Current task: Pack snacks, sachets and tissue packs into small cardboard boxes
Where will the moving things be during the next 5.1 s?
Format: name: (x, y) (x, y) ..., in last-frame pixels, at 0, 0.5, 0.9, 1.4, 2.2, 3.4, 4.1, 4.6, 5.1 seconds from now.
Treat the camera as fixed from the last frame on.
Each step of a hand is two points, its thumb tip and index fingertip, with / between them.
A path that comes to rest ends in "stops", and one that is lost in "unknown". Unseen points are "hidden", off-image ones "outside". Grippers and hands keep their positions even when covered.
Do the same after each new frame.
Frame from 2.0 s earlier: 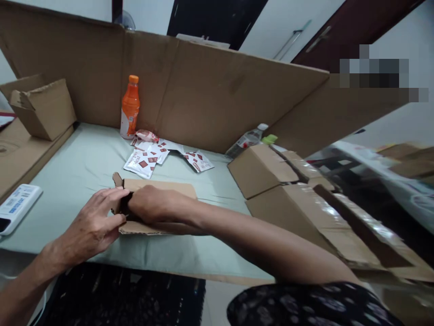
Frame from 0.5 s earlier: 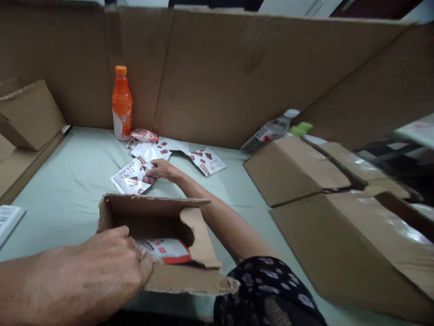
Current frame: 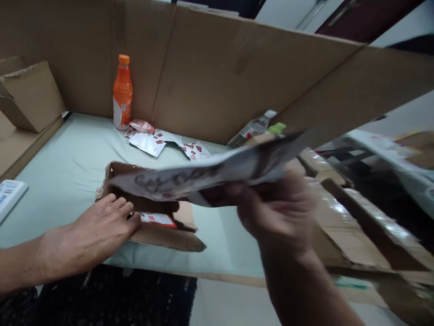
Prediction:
small brown cardboard box: (151, 208) (150, 209) (149, 214) (150, 210) (149, 209) (153, 214) (157, 217) (158, 216) (156, 212)
white sachet with dark red squares: (203, 177) (147, 209) (131, 192) hidden hidden (137, 199) (153, 217) stops
white sachet with dark red squares: (147, 143) (147, 143) (147, 143) (147, 143) (147, 143) (147, 143) (147, 143) (146, 140) (148, 152)
left hand: (120, 226)/(135, 225) (115, 227)/(126, 231) (114, 233)/(127, 232) (119, 228)/(133, 222) (116, 229)/(129, 224) (112, 229)/(129, 226) (115, 236)/(130, 228) (111, 238)/(135, 228) (112, 231)/(131, 225)
right hand: (225, 185)/(234, 183) (160, 220)/(143, 195) (143, 190)/(132, 191) (137, 207)/(125, 198) (130, 197)/(128, 203) (152, 198)/(149, 201) (175, 163)/(163, 163) (153, 153)/(150, 146) unknown

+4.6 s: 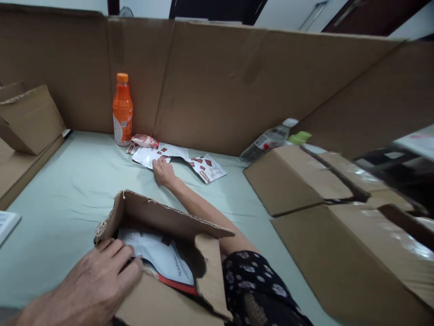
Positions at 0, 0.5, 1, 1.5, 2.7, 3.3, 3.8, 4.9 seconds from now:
small brown cardboard box: (166, 261) (161, 269) (149, 307) (153, 281) (156, 276) (150, 275) (143, 301) (161, 291)
white sachet with dark red squares: (149, 158) (152, 176) (165, 251) (140, 247) (150, 271) stops
white sachet with dark red squares: (207, 168) (207, 168) (207, 168) (207, 168) (347, 210) (130, 249) (144, 240) (153, 248)
left hand: (107, 294)/(138, 278) (108, 285)/(133, 276) (103, 299)/(125, 296) (106, 291)/(126, 288) (108, 293)/(128, 282) (113, 289)/(130, 275) (105, 300)/(129, 298) (98, 268)/(109, 261)

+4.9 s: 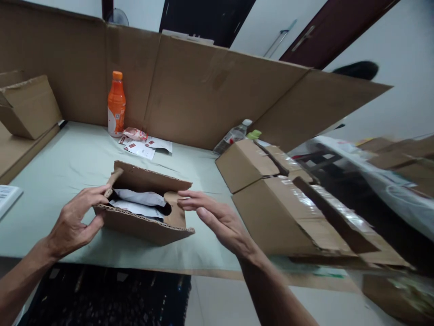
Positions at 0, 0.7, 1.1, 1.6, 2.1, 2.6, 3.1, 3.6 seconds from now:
small brown cardboard box: (146, 205) (144, 205) (144, 205) (181, 197) (225, 157) (229, 160) (225, 163) (225, 163)
small cardboard box with torn, taped flaps: (31, 106) (31, 106) (31, 106) (31, 106) (31, 106) (31, 106) (31, 106) (50, 129)
left hand: (101, 210)/(110, 203) (111, 198)/(123, 190) (110, 210)/(127, 198) (149, 179)/(166, 179) (224, 165)/(222, 157) (223, 185)/(221, 179) (59, 133)/(51, 117) (45, 118)/(47, 123)
right hand: (192, 208)/(179, 207) (174, 220)/(161, 209) (166, 243)/(158, 212) (199, 223)/(202, 198) (229, 166)/(232, 162) (229, 168)/(233, 167) (174, 204)/(173, 198) (160, 204)/(161, 197)

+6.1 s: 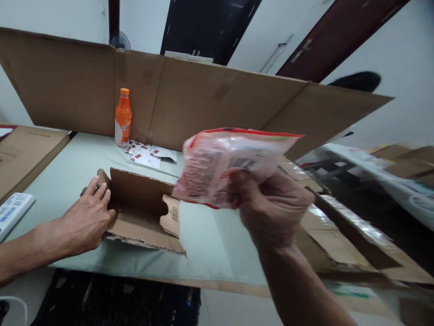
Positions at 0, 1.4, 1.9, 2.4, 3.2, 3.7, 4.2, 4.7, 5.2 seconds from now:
small cardboard box with torn, taped flaps: (139, 210) hidden hidden (144, 221) (143, 222) (141, 220) (140, 219) (138, 217) (127, 216)
pair of white sachets with dark red squares: (154, 158) (146, 157) (149, 156) (146, 171) (138, 216) stops
white sachet with dark red squares: (138, 149) (138, 149) (138, 149) (138, 149) (138, 149) (139, 149) (166, 163) (136, 200) (133, 204)
red and pink snack packet: (231, 168) (144, 230) (144, 230) (144, 230) (144, 230) (144, 230) (144, 230) hidden hidden
right hand: (232, 173)/(228, 176) (153, 159)/(155, 154) (142, 164)/(145, 158) unknown

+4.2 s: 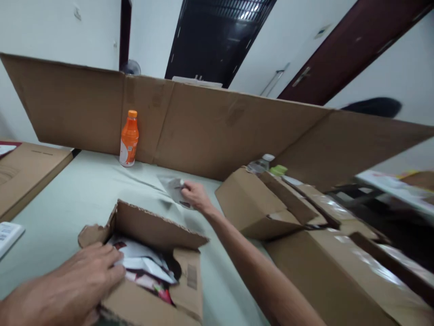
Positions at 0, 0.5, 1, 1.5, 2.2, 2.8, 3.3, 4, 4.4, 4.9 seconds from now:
small cardboard box with torn, taped flaps: (145, 279) (144, 277) (132, 288) (144, 277) (145, 263) (325, 307) (335, 284) (305, 283) stops
white sachet with dark red squares: (176, 190) (143, 252) (139, 252) stops
right hand: (175, 186)/(175, 188) (165, 250)/(149, 244) (170, 240)/(162, 222) (172, 237)/(162, 234) (171, 284)/(160, 243) outside (330, 320)/(376, 309) (185, 296)/(186, 270) (197, 322)/(196, 292) outside/(266, 321)

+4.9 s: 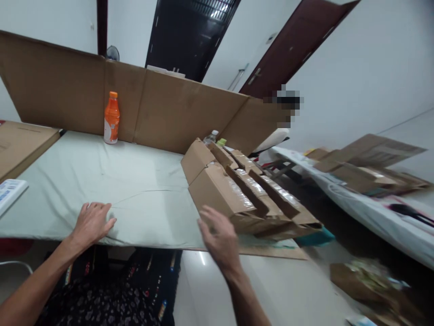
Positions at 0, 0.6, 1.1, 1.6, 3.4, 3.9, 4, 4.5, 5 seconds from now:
small brown cardboard box: (198, 159) (198, 159) (198, 159) (198, 159) (198, 159) (198, 159) (198, 159) (201, 156) (192, 169)
small cardboard box with torn, taped flaps: (220, 195) (220, 200) (155, 206) (141, 205) (117, 173) (26, 125) (25, 123) hidden hidden
pair of white sachets with dark red squares: hidden hidden hidden (144, 226) (133, 152) stops
white sachet with dark red squares: (122, 181) (122, 181) (122, 181) (138, 209) (133, 147) stops
left hand: (112, 219)/(112, 210) (116, 227)/(116, 212) (113, 223)/(103, 188) (109, 236)/(108, 191) (96, 206)/(89, 170) (33, 131)/outside (38, 129)/(16, 117) (117, 175)/(120, 164) (128, 187)/(131, 164)
right hand: (198, 220)/(196, 213) (220, 186)/(226, 182) (166, 213)/(159, 210) (154, 223)/(139, 207) (151, 160)/(151, 163) (158, 189)/(158, 191) (160, 187)/(160, 190) (202, 163)/(206, 155) (198, 174)/(195, 173)

